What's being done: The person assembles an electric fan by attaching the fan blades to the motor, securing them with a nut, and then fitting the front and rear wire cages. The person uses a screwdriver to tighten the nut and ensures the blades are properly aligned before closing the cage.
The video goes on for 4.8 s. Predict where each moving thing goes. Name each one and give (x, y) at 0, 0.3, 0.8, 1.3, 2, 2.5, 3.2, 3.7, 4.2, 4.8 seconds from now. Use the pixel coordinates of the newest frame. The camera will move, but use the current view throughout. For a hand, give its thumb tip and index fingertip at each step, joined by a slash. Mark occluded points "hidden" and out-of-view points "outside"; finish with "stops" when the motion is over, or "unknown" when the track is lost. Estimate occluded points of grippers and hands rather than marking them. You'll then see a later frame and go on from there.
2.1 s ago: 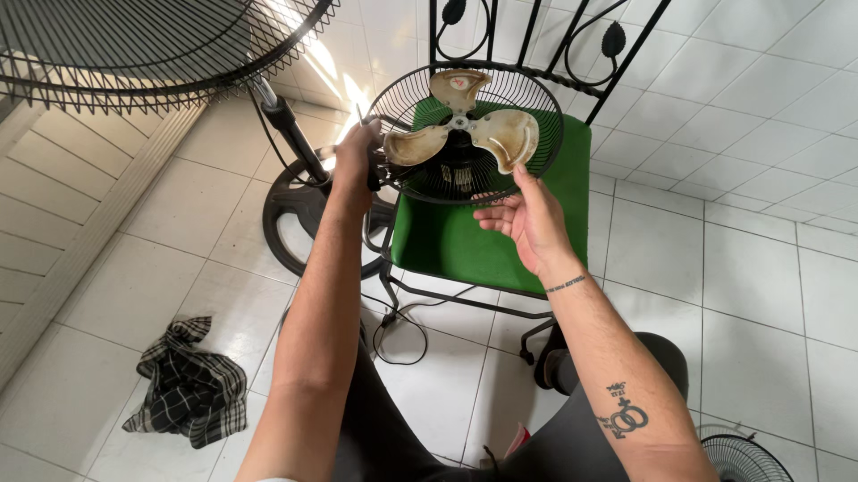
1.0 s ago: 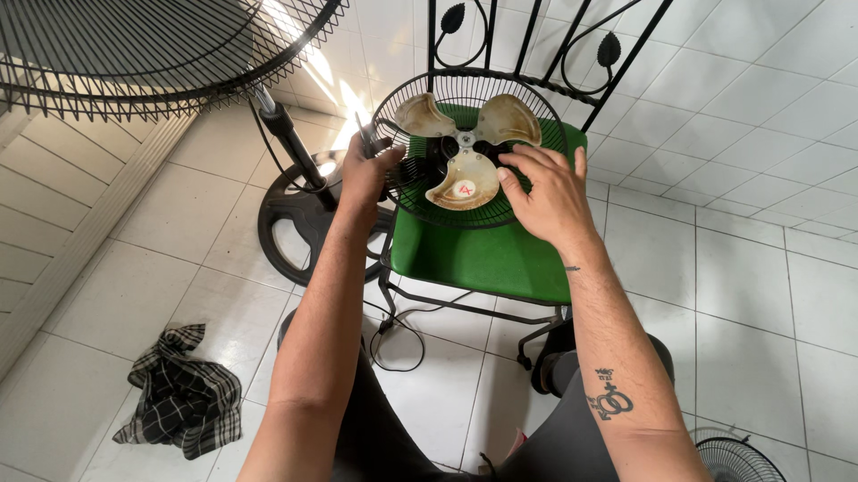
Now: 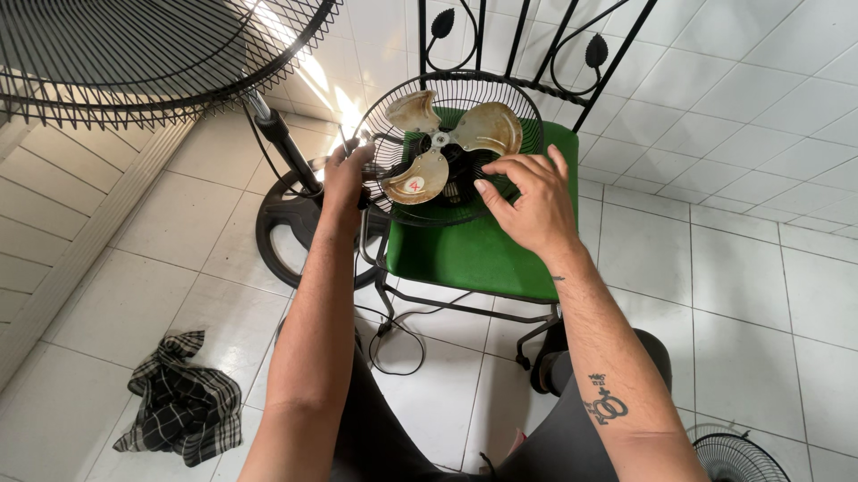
small black fan with rear wire cage: (446, 151) (441, 151) (436, 150) (467, 141) stops
stained three-blade fan propeller: (440, 139) (432, 139) (426, 140) (462, 126) stops
black-handled screwdriver: (347, 146) (342, 147) (323, 148) (440, 105) (606, 244) (549, 277) (554, 285) (558, 291) (572, 267) (672, 163)
small metal screw: hidden hidden hidden hidden (592, 248) hidden hidden hidden hidden (667, 163)
left hand: (370, 148)/(360, 140) (362, 150)/(362, 146) (346, 147)/(328, 141) (442, 131)/(456, 120) (585, 227)/(589, 202) (593, 216)/(599, 202) (610, 216)/(612, 197) (616, 217)/(617, 197) (617, 212)/(619, 196) (643, 176)/(647, 166)
right hand: (478, 185)/(488, 175) (482, 184)/(489, 171) (485, 179)/(492, 165) (540, 164)/(546, 150) (600, 252)/(606, 253) (546, 278)/(548, 280) (556, 261)/(557, 267) (553, 286)/(557, 289) (562, 258)/(560, 273) (656, 173)/(647, 182)

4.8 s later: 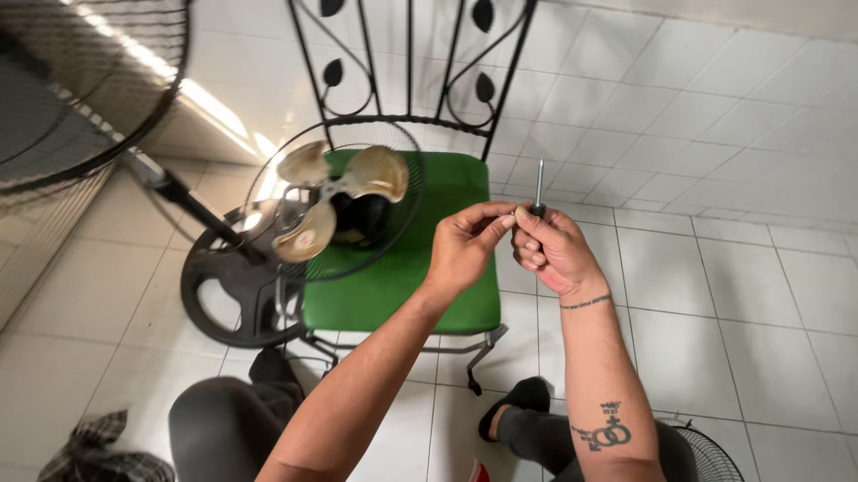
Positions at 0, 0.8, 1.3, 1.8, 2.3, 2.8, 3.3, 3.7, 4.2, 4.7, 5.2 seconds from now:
stained three-blade fan propeller: (331, 189) (331, 189) (331, 189) (331, 189) (331, 189) (331, 189) (302, 187) (311, 178) stops
black-handled screwdriver: (538, 201) (364, 309) (353, 303) (369, 292) (363, 288) (315, 211) (311, 202) (328, 193) (335, 193) stops
small metal screw: (515, 212) (257, 303) (277, 280) (298, 275) (302, 268) (268, 192) hidden hidden hidden hidden hidden
left hand: (510, 219)/(514, 206) (295, 273)/(315, 265) (305, 260)/(324, 253) (320, 255)/(336, 256) (324, 247)/(342, 248) (282, 176)/(304, 172) (284, 182)/(280, 167) (304, 214)/(297, 188) (315, 213)/(301, 194) stops
right hand: (525, 212)/(518, 222) (355, 326)/(352, 291) (341, 317)/(336, 282) (363, 307)/(357, 267) (353, 301)/(332, 250) (311, 225)/(276, 173) (311, 212)/(281, 179) (345, 206)/(321, 184) (345, 208)/(326, 186) stops

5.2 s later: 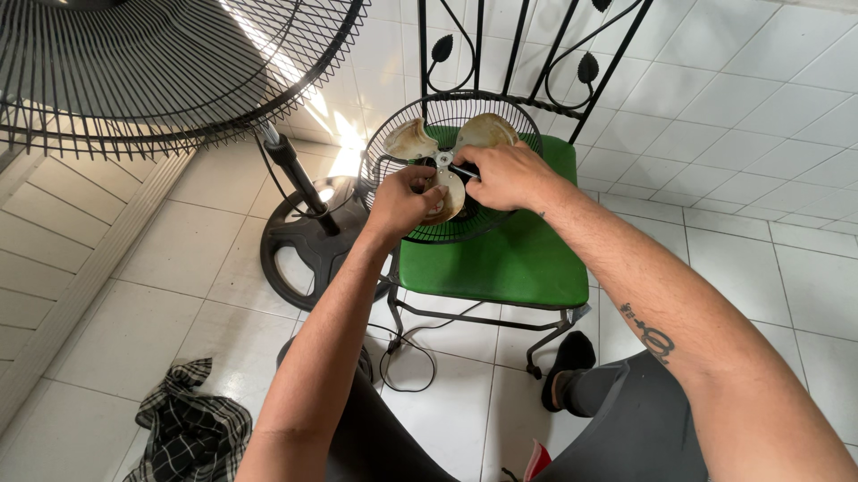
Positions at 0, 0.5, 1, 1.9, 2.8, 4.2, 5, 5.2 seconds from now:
left hand: (443, 190)/(429, 172) (439, 188)/(428, 173) (438, 188)/(430, 170) (424, 173)/(425, 174) (438, 157)/(442, 148) (444, 156)/(448, 151) stops
right hand: (474, 185)/(460, 161) (467, 183)/(483, 167) stops

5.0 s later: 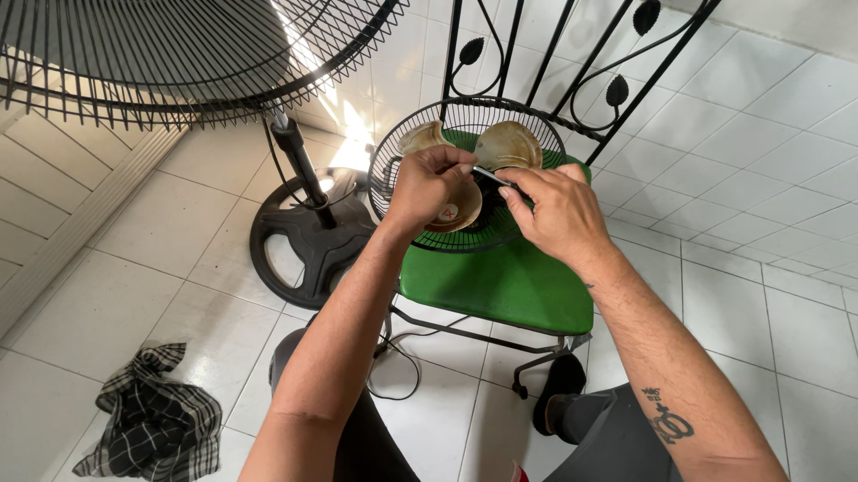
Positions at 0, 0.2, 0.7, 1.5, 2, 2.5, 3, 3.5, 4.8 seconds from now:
black-handled screwdriver: (504, 182) (505, 184) (503, 191) (497, 183) (493, 186) (488, 186) stops
left hand: (467, 165)/(472, 160) (468, 168)/(474, 163) (473, 177)/(473, 150) (470, 174)/(468, 152) (464, 178)/(458, 158) (464, 181)/(456, 165) stops
right hand: (501, 194)/(501, 178) (514, 192)/(502, 180) (503, 203)/(480, 170) (502, 193)/(480, 171) (499, 195)/(482, 175) (494, 196)/(482, 175) (494, 197)/(482, 177) (493, 200)/(483, 178) (491, 198)/(490, 181)

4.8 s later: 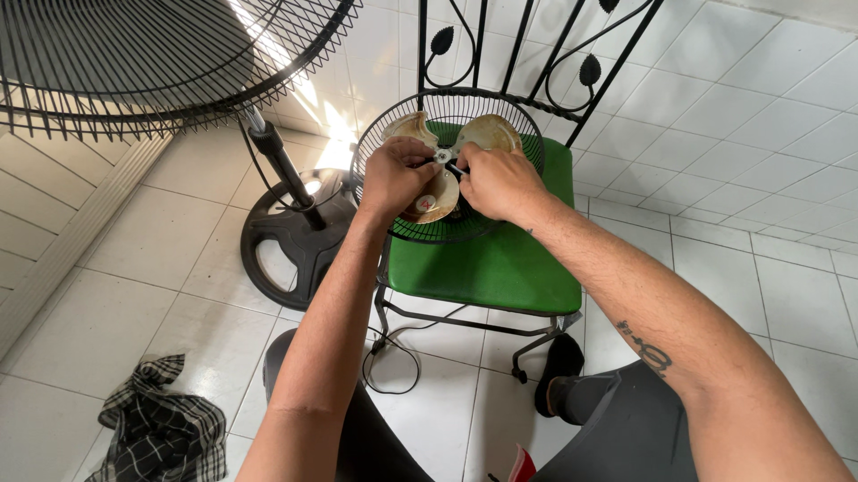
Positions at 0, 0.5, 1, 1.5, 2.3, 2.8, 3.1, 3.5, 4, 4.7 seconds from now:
black-handled screwdriver: (461, 173) (458, 171) (456, 169) (457, 169) (459, 168) (457, 166) (467, 172) (474, 175) (480, 165) (476, 175)
right hand: (467, 183)/(465, 167) (467, 177)/(479, 166) (463, 177)/(475, 167) (461, 178)/(476, 176) (464, 177)/(482, 164) (456, 172)/(476, 164) (477, 190)/(479, 170) (490, 189)/(468, 154) (494, 181)/(496, 155) (485, 189)/(491, 175)

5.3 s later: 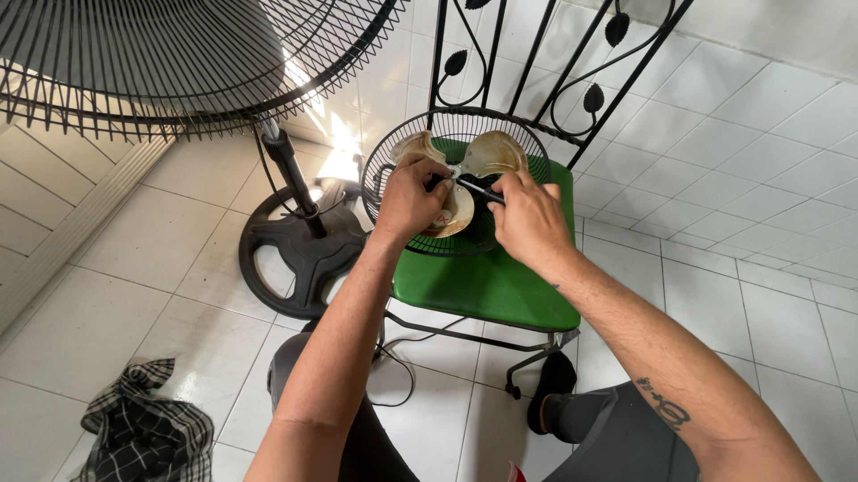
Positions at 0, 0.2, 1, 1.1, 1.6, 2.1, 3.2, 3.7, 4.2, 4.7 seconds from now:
stained three-blade fan propeller: (454, 171) (453, 171) (452, 171) (453, 170) (449, 170) (450, 170) (451, 168) (448, 170) (449, 163) (472, 169)
black-handled screwdriver: (488, 193) (485, 192) (483, 193) (482, 189) (474, 189) (478, 188) (474, 181) (471, 182) (541, 182) (562, 192)
left hand: (449, 183)/(445, 172) (448, 182)/(444, 171) (448, 182)/(445, 171) (448, 182)/(444, 171) (446, 182)/(443, 171) (446, 182)/(442, 172) (444, 182)/(444, 172) (442, 182)/(441, 171) (375, 161)/(353, 141) (396, 168)/(376, 161)
right hand: (490, 204)/(497, 191) (489, 198)/(498, 201) (481, 206)/(494, 182) (483, 205)/(496, 185) (475, 197)/(489, 191) (475, 195)/(490, 191) (479, 194)/(494, 183) (473, 183)/(486, 180) (526, 186)/(554, 187) (538, 199)/(534, 188)

